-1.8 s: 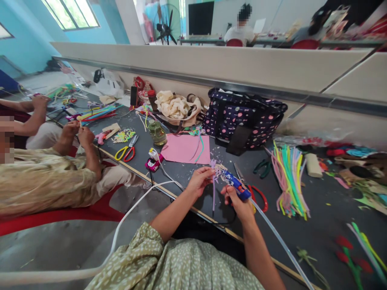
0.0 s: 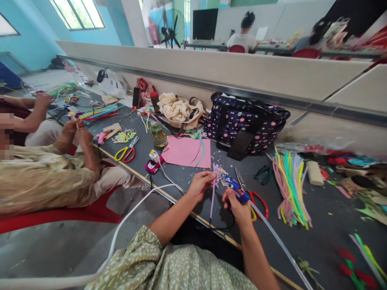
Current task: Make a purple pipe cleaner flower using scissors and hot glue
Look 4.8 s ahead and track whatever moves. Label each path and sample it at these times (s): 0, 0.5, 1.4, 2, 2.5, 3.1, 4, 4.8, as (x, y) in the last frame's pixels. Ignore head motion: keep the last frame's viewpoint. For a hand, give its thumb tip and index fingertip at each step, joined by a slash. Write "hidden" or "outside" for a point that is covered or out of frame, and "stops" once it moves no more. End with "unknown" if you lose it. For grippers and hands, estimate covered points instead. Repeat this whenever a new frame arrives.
blue hot glue gun: (236, 188) (236, 189) (233, 189) (244, 179) (231, 171) (222, 168) (239, 173) (232, 175)
purple pipe cleaner flower: (215, 181) (214, 182) (213, 180) (206, 181) (198, 179) (199, 178) (210, 185) (210, 185)
left hand: (217, 175)/(216, 177) (217, 176)/(216, 177) (215, 176)/(215, 177) (208, 173)/(208, 174) (201, 171)/(200, 174) (200, 172)/(200, 175) (214, 181)/(214, 183) (214, 183)/(214, 184)
right hand: (227, 188)/(226, 195) (226, 188)/(227, 196) (222, 191)/(224, 193) (233, 181)/(235, 182) (222, 174)/(225, 174) (217, 172)/(224, 169) (223, 173)/(228, 173) (221, 175)/(226, 174)

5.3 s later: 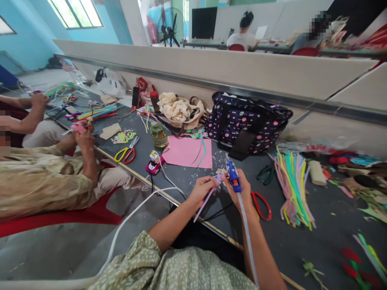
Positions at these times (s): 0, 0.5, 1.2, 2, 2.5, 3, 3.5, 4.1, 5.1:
blue hot glue gun: (233, 176) (249, 180) (240, 177) (242, 190) (236, 193) (236, 193) (236, 194) (236, 195) (253, 186)
left hand: (218, 184)/(218, 185) (217, 179)/(216, 180) (221, 184)/(219, 185) (217, 177)/(215, 179) (218, 178)/(215, 179) (218, 178)/(216, 179) (219, 179)/(216, 180) (218, 179)/(216, 180) (211, 175)/(209, 177)
right hand: (223, 177)/(228, 176) (234, 181)/(238, 181) (227, 179)/(232, 178) (230, 190)/(231, 192) (225, 194)/(227, 196) (223, 194)/(228, 198) (223, 195)/(227, 197) (223, 195)/(227, 198) (239, 188)/(241, 189)

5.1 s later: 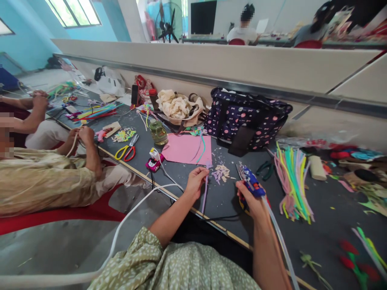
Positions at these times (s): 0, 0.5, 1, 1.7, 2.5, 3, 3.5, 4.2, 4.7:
blue hot glue gun: (251, 181) (230, 174) (222, 177) (235, 176) (241, 175) (237, 177) (235, 178) (251, 177) (248, 180)
purple pipe cleaner flower: (207, 179) (204, 178) (202, 177) (213, 179) (213, 183) (215, 185) (215, 185) (214, 183) (213, 179)
left hand: (210, 171)/(208, 173) (207, 171)/(205, 173) (205, 170)/(203, 173) (215, 175)/(214, 177) (217, 182)/(215, 183) (218, 184)/(216, 185) (218, 185)/(216, 186) (218, 181)/(216, 182) (216, 176)/(213, 176)
right hand: (237, 183)/(240, 184) (225, 179)/(228, 177) (220, 183)/(223, 179) (221, 179)/(224, 178) (227, 176)/(231, 175) (226, 178)/(229, 178) (224, 179)/(229, 177) (233, 177)/(240, 177) (241, 184)/(233, 183)

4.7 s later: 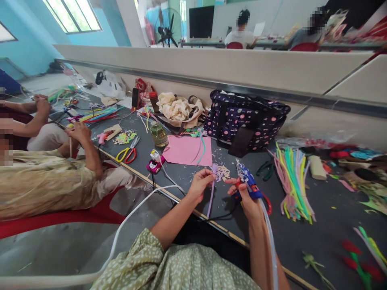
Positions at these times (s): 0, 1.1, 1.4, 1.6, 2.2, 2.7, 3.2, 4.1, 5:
blue hot glue gun: (248, 180) (234, 187) (234, 188) (234, 188) (234, 188) (234, 189) (233, 188) (242, 174) (228, 175)
purple pipe cleaner flower: (213, 180) (212, 179) (213, 179) (213, 179) (213, 179) (213, 179) (213, 179) (206, 179) (204, 178)
left hand: (217, 176)/(213, 177) (214, 174)/(212, 175) (215, 175)/(212, 175) (215, 175)/(213, 175) (215, 176)/(213, 176) (215, 175)/(213, 175) (215, 175)/(214, 175) (209, 173)/(208, 175) (206, 174)/(206, 177)
right hand: (241, 184)/(234, 183) (224, 188)/(223, 190) (224, 188)/(224, 190) (224, 188)/(224, 191) (223, 190)/(224, 193) (223, 190)/(225, 194) (223, 190)/(225, 190) (231, 176)/(233, 177) unknown

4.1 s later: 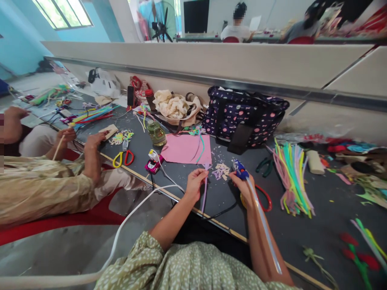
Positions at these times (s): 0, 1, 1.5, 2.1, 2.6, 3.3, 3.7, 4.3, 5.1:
blue hot glue gun: (242, 172) (228, 173) (222, 174) (238, 169) (243, 168) (236, 171) (233, 171) (233, 172) (239, 170)
purple pipe cleaner flower: (206, 178) (204, 177) (204, 177) (207, 177) (212, 180) (214, 181) (214, 181) (215, 181) (214, 178)
left hand: (209, 172)/(207, 174) (206, 173)/(205, 175) (206, 173)/(205, 175) (209, 173)/(208, 175) (215, 177)/(213, 178) (218, 180)/(216, 182) (218, 181)/(216, 183) (219, 182)/(217, 183) (217, 178)/(215, 178)

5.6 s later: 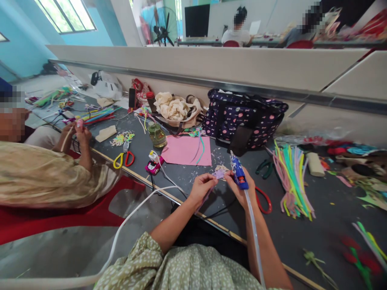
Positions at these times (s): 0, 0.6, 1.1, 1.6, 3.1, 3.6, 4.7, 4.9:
blue hot glue gun: (238, 172) (238, 171) (246, 175) hidden (245, 172) (250, 173) (258, 172) (249, 173)
purple pipe cleaner flower: (216, 180) (216, 179) (213, 177) (214, 176) (219, 163) (222, 165) stops
left hand: (219, 181)/(217, 182) (220, 181)/(218, 181) (214, 178)/(212, 178) (216, 178)/(213, 176) (221, 160)/(219, 160) (225, 163)/(223, 164) stops
right hand: (227, 176)/(230, 174) (227, 176)/(231, 174) (231, 177)/(238, 177) unknown

